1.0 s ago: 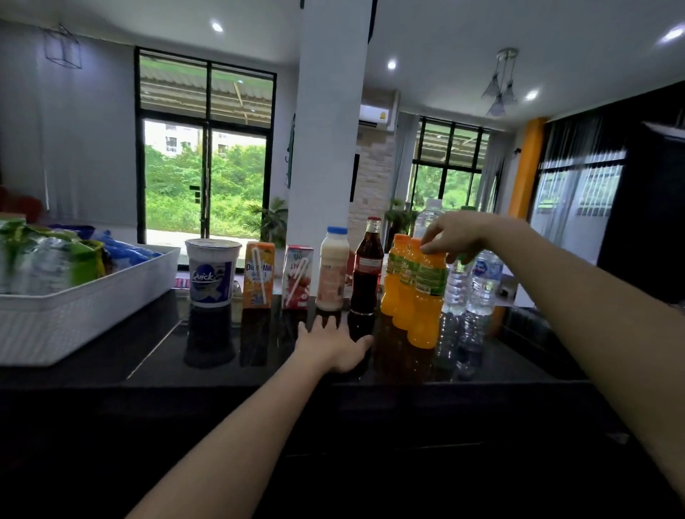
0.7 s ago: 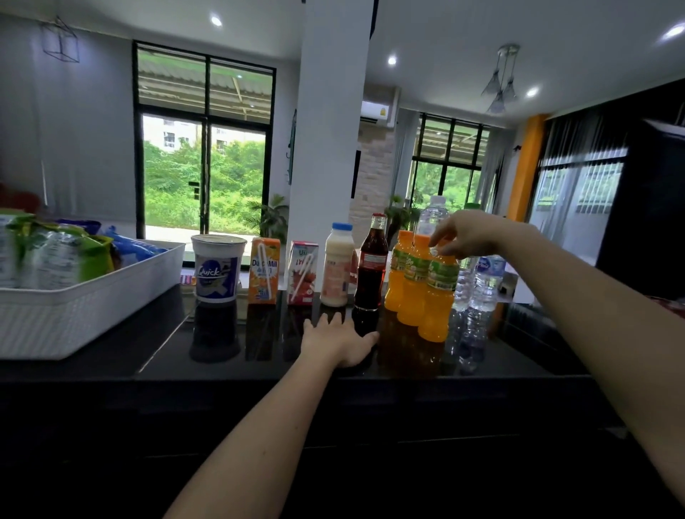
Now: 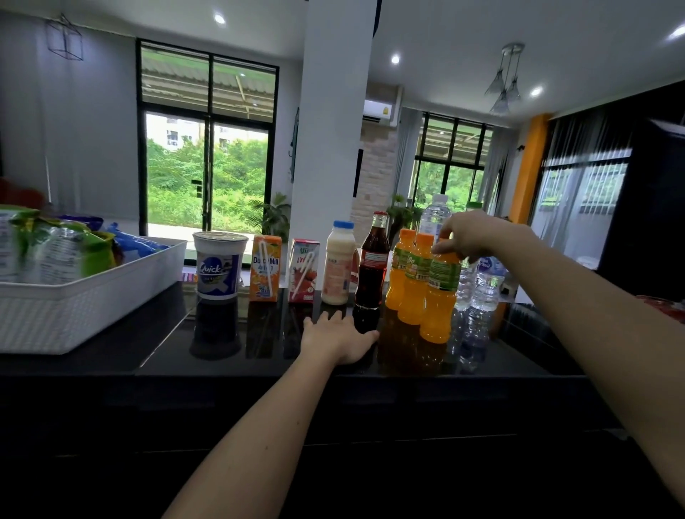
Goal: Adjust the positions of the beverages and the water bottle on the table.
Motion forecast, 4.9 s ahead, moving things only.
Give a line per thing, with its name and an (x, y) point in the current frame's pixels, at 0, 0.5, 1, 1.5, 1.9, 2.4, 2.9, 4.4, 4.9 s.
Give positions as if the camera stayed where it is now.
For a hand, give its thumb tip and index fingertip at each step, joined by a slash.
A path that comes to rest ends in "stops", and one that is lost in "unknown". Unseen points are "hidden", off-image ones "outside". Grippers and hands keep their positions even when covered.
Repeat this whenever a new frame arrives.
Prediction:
orange juice bottle with green label: (398, 271) (398, 271) (398, 271) (398, 271) (398, 270) (399, 272) (402, 244) stops
tall clear water bottle with white cap: (433, 218) (433, 218) (433, 218) (433, 218) (433, 218) (433, 218) (433, 218) (471, 252) (466, 255)
water bottle with green cap and label: (467, 273) (467, 273) (467, 273) (467, 273) (467, 273) (467, 273) (467, 273) (489, 257) (484, 260)
left hand: (376, 328)/(348, 312) (373, 326)/(350, 308) (372, 324)/(350, 307) (359, 319)/(330, 308) (362, 322)/(334, 303) (362, 322)/(334, 304) (358, 319)/(333, 308) (442, 197)/(442, 201) (459, 199)/(430, 200)
right hand: (431, 250)/(446, 247) (420, 241)/(412, 233) (407, 238)/(431, 236) (408, 242)/(426, 240) (405, 234)/(401, 226) (396, 234)/(414, 233) (437, 196)/(445, 216) (471, 207)/(470, 210) (468, 204)/(475, 201)

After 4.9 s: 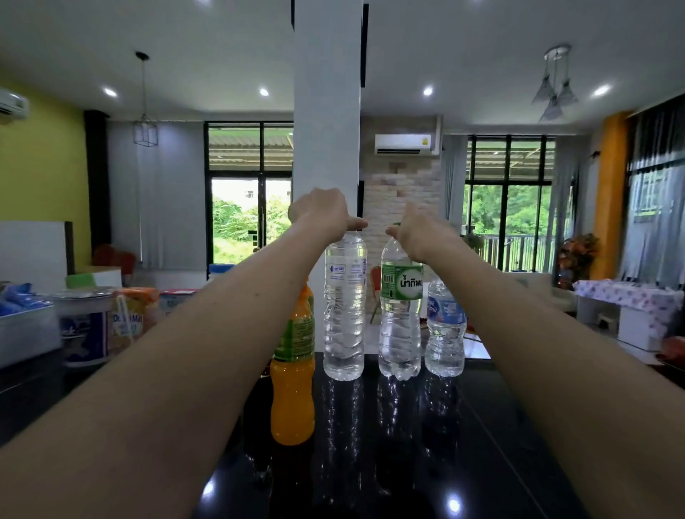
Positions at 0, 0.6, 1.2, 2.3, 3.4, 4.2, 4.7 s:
left hand: (369, 222)/(336, 227) (354, 224)/(363, 220) (369, 226)/(344, 231) (348, 223)/(360, 218) (410, 367)/(417, 363) (418, 404)/(389, 375) (418, 405)/(390, 384)
right hand: (388, 227)/(406, 221) (391, 225)/(400, 216) (400, 233)/(396, 234) (394, 231)/(393, 223) (436, 261)/(432, 258) (430, 268)/(463, 270) (438, 268)/(465, 280)

